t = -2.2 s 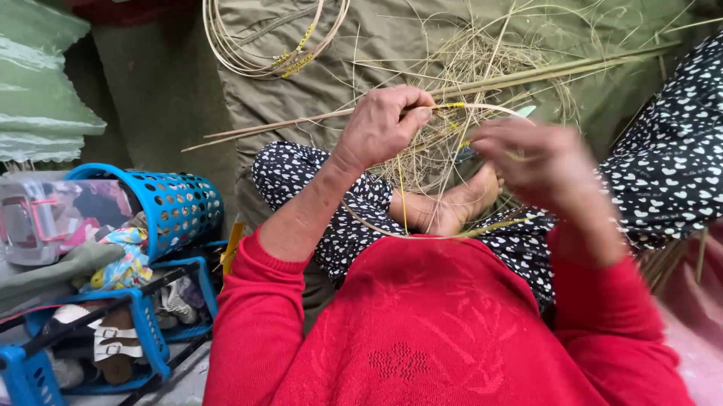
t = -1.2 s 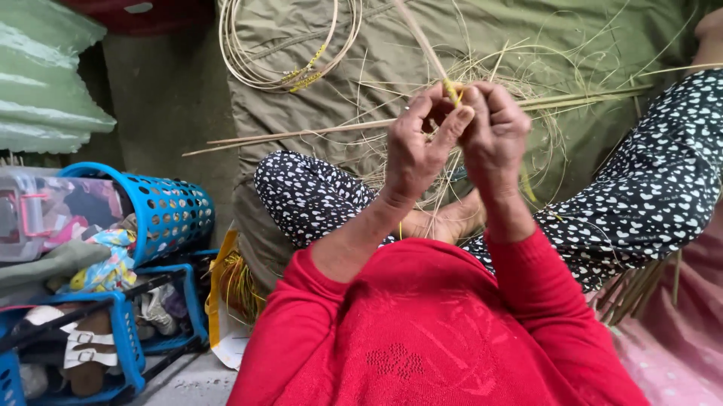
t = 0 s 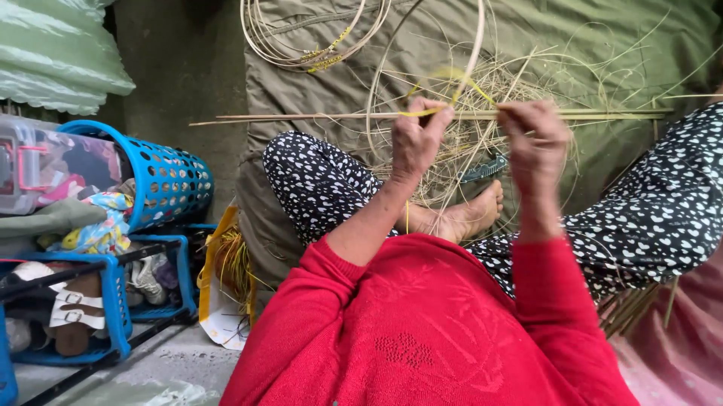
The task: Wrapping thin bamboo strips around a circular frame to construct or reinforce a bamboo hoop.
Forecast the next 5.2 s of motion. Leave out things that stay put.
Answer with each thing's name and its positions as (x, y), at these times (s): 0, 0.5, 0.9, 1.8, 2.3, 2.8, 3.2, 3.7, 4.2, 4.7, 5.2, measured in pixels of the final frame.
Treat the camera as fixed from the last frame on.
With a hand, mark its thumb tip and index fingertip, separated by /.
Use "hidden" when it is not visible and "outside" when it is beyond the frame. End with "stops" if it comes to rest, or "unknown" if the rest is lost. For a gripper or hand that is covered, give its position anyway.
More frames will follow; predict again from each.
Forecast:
bamboo hoop with yellow binding: (425, 77) (435, 83) (430, 89) (434, 92) (405, 77) (412, 76) (481, 82) (468, 91) (465, 95) (423, 46) (453, 29)
short yellow binding strip: (458, 77) (492, 123) (493, 131) (488, 132) (446, 154) (584, 178) hidden hidden hidden hidden hidden
left hand: (449, 113)/(448, 113) (467, 140)/(463, 137) (468, 140)/(462, 137) (474, 142)/(469, 139) (427, 108)/(424, 100) (406, 103)/(408, 83) (456, 134)/(460, 121) (446, 146)/(451, 133) (444, 136)/(452, 134) (377, 96)/(386, 87) (394, 98)/(396, 80)
right hand: (499, 115)/(501, 114) (493, 111)/(483, 105) (468, 127)/(477, 104) (476, 129)/(490, 109) (473, 218)/(460, 208) (626, 201)/(620, 192) (485, 142)/(486, 118) (455, 148)/(451, 147) (460, 152)/(452, 150) (423, 209)/(420, 203) (461, 157)/(507, 97)

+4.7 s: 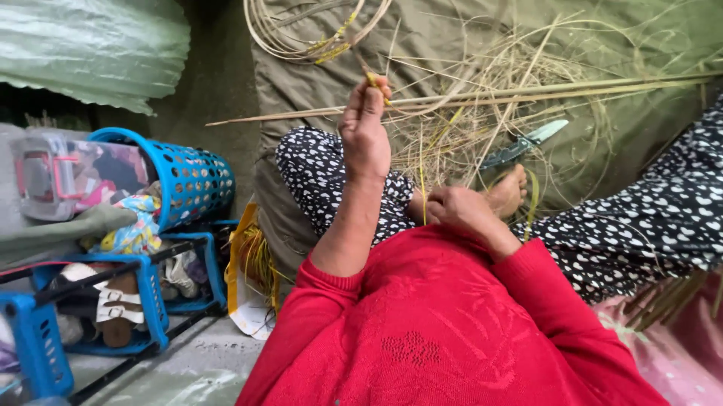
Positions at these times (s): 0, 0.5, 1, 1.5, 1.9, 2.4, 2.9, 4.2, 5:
bamboo hoop with yellow binding: (418, 39) (445, 21) (451, 12) (491, 13) (486, 19) (460, 37) (463, 72) (388, 138) (357, 165)
left hand: (374, 94)/(384, 85) (390, 97)/(391, 78) (424, 114)/(430, 101) (437, 122)/(442, 110) (411, 122)/(419, 111) (338, 110)/(348, 100) (339, 115)/(350, 107) (306, 104)/(310, 105) (314, 86)/(314, 73)
right hand: (433, 204)/(430, 198) (461, 153)/(509, 87) (453, 110)/(565, 59) (461, 138)/(627, 62) (475, 139)/(633, 66) (499, 146)/(599, 99) (457, 194)/(583, 93) (428, 234)/(467, 126) (429, 233)/(442, 167)

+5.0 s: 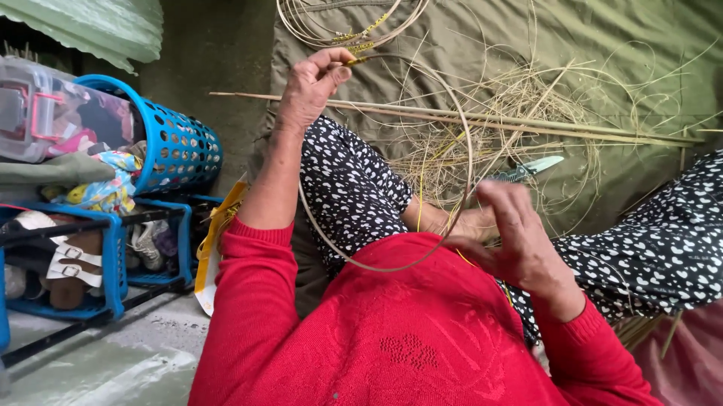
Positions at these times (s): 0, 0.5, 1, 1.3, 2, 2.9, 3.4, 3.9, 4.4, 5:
bamboo hoop with yellow binding: (384, 161) (384, 172) (365, 158) (363, 166) (350, 158) (459, 173) (472, 152) (461, 142) (469, 157) (485, 70)
left hand: (352, 72)/(355, 59) (380, 81)/(363, 73) (383, 75)/(370, 69) (393, 101)/(382, 85) (443, 140)/(445, 114) (392, 120)/(374, 141) (382, 108)/(385, 132) (363, 106)/(362, 127) (378, 109)/(370, 135) (394, 99)/(408, 77)
right hand: (446, 242)/(482, 179) (421, 267)/(460, 168) (450, 213)/(460, 182) (447, 232)/(440, 206) (424, 242)/(425, 166) (550, 141)/(571, 173) (564, 109)/(563, 138) (560, 147)/(556, 174) (576, 144)/(568, 171) (417, 177)/(410, 165)

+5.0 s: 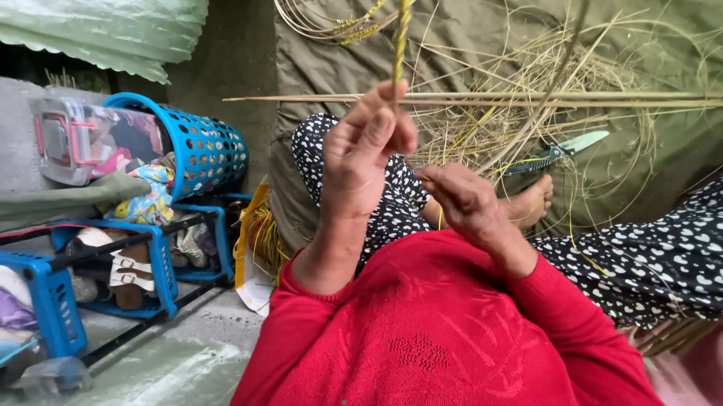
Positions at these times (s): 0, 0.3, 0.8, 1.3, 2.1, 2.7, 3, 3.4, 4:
bamboo hoop with yellow binding: (486, 73) (317, 46) (339, 2) hidden hidden hidden hidden hidden hidden
long yellow binding strip: (441, 209) (441, 209) (441, 209) (441, 209) (494, 214) (537, 242) (576, 270) (629, 286) (594, 343)
long bamboo strip: (486, 96) (486, 96) (486, 96) (486, 96) (486, 96) (486, 96) (486, 96) (504, 93) (461, 93)
left hand: (386, 117)/(401, 88) (322, 58)/(323, 41) (364, 10)/(370, 0) (469, 126)/(470, 137) (506, 215)/(515, 214) (378, 172)/(384, 173) (287, 157)/(286, 153) (439, 92)/(440, 86) (441, 94)/(448, 92)
right hand: (426, 186)/(418, 174) (476, 176)/(482, 155) (576, 183)/(575, 171) (521, 202)/(520, 202) (541, 232)/(538, 212) (680, 303)/(664, 306) outside outside (686, 348)/(649, 320)

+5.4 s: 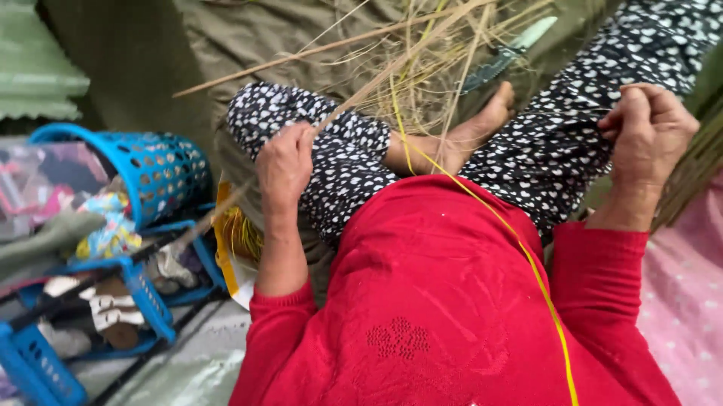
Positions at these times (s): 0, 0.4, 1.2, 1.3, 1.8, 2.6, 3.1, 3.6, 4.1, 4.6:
long bamboo strip: (322, 124) (357, 140) (359, 135) (358, 135) (390, 154) (508, 118) (537, 162) (542, 172) (543, 177) (537, 192)
folding knife with dark handle: (507, 54) (507, 54) (520, 52) (528, 50) (569, 119) (631, 104) outside outside outside hidden
left hand: (310, 133)/(311, 132) (343, 141)/(345, 144) (341, 145)/(343, 131) (335, 150)/(334, 135) (297, 218)/(300, 208) (428, 139)/(439, 135) (440, 178)/(454, 174) (422, 192)/(439, 186) (408, 196)/(424, 195) (400, 204)/(418, 205)
right hand: (633, 93)/(621, 93) (540, 80)/(535, 72) (508, 66)/(546, 37) (511, 63)/(548, 41) (552, 127)/(560, 96) (580, 97)/(578, 87) outside/(720, 53) outside outside outside

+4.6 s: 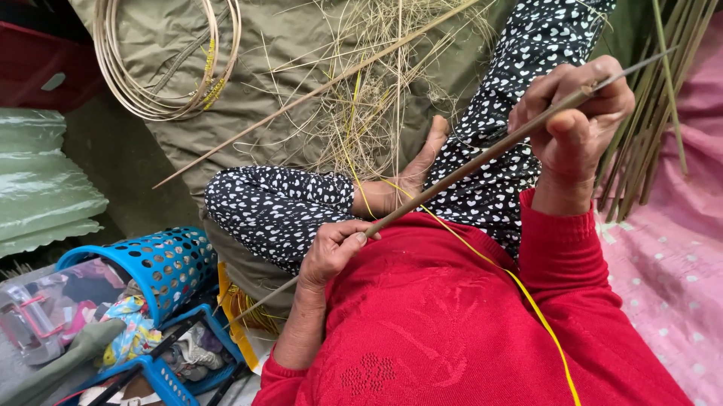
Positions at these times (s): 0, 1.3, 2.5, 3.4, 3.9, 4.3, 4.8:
long bamboo strip: (416, 201) (415, 199) (425, 178) (407, 174) (403, 162) (396, 163) (397, 162)
folding knife with dark handle: (593, 88) (577, 93) (516, 69) (463, 82) (408, 148) (429, 112) (408, 141)
left hand: (361, 240)/(377, 236) (359, 242)/(374, 238) (383, 217)/(392, 200) (369, 229)/(377, 210) (370, 212)/(376, 191) (365, 224)/(370, 205) (369, 213)/(373, 197)
right hand: (562, 118)/(575, 99) (538, 101)/(556, 96) (490, 83)/(486, 105) (447, 92)/(446, 101) (391, 186)/(401, 179) (411, 113)/(426, 123) (395, 159)/(408, 155)

